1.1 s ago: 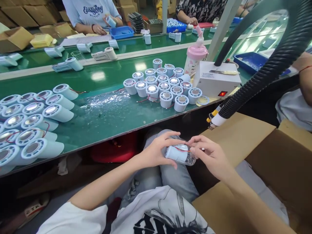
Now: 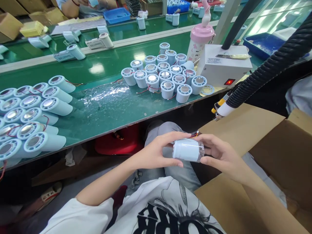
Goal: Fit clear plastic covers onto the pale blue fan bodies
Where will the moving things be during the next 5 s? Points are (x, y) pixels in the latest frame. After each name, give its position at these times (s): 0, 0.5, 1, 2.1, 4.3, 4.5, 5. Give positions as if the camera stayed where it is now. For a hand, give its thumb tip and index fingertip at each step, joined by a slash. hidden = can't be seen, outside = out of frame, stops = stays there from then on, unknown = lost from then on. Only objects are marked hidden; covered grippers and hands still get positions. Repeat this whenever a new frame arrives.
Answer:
pale blue fan body: (129, 76) (129, 76) (129, 76) (129, 76) (112, 96) (137, 115) (176, 140)
clear plastic cover: hidden hidden hidden hidden hidden (201, 151) (187, 146)
left hand: (185, 170)/(192, 135) (183, 174)/(194, 139) (183, 175)/(195, 141) (186, 169)/(194, 136) (121, 92)/(117, 95) (134, 99)/(144, 109) (183, 148)/(183, 132)
right hand: (200, 158)/(194, 142) (200, 147)/(194, 143) (200, 138)/(194, 156) (200, 164)/(194, 144) unknown

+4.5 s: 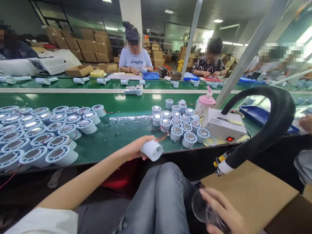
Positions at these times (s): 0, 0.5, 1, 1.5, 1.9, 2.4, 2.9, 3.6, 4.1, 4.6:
pale blue fan body: (152, 150) (183, 187) (188, 188) (191, 198) (193, 202) (194, 204) (193, 204) (224, 179) (220, 187) (222, 206)
clear plastic cover: (207, 209) (193, 198) (196, 193) (200, 202) (202, 207) (204, 210) (204, 210) (222, 189) (219, 196) (227, 217)
left hand: (154, 136)/(158, 145) (188, 198)/(190, 179) (188, 204)/(193, 176) (187, 225)/(199, 182) (185, 229)/(200, 185) (185, 229)/(202, 188) (185, 232)/(200, 186) (221, 179)/(221, 171) (209, 201)/(214, 175) (212, 220)/(219, 189)
right hand: (207, 217)/(202, 192) (191, 196)/(194, 205) (196, 207)/(194, 191) (201, 216)/(199, 192) (205, 208)/(200, 192) (206, 192)/(198, 199) (202, 187)/(198, 222) (216, 178)/(209, 185) (215, 180)/(204, 189) outside/(225, 203)

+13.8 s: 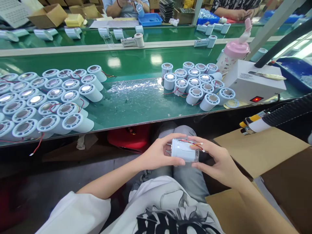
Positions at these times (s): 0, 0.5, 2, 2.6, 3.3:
pale blue fan body: (183, 150) (188, 154) (195, 148) (233, 137) (229, 135)
clear plastic cover: (192, 152) (199, 156) (205, 154) (236, 144) (231, 143)
left hand: (186, 167)/(187, 136) (188, 173)/(195, 139) (194, 161)/(197, 131) (245, 135)/(241, 131) (237, 137)/(235, 127)
right hand: (192, 164)/(190, 149) (198, 169)/(197, 149) (210, 149)/(204, 144) (245, 143)/(233, 141) (240, 141)/(225, 139)

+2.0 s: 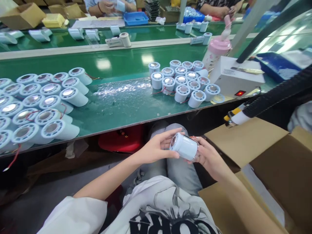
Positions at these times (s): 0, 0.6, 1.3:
pale blue fan body: (183, 146) (220, 132) (216, 130)
clear plastic cover: (193, 151) (223, 139) (219, 138)
left hand: (182, 159)/(185, 130) (230, 130)/(227, 126) (222, 132)/(222, 123)
right hand: (197, 146)/(192, 142) (231, 137)/(221, 136) (227, 135)/(214, 134)

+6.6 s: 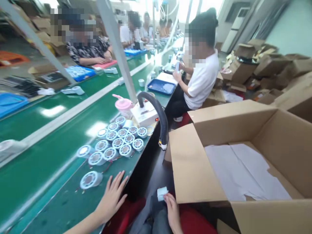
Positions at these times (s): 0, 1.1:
left hand: (126, 194)/(130, 178) (165, 147)/(170, 147)
right hand: (166, 190)/(165, 190) (192, 188)/(192, 192)

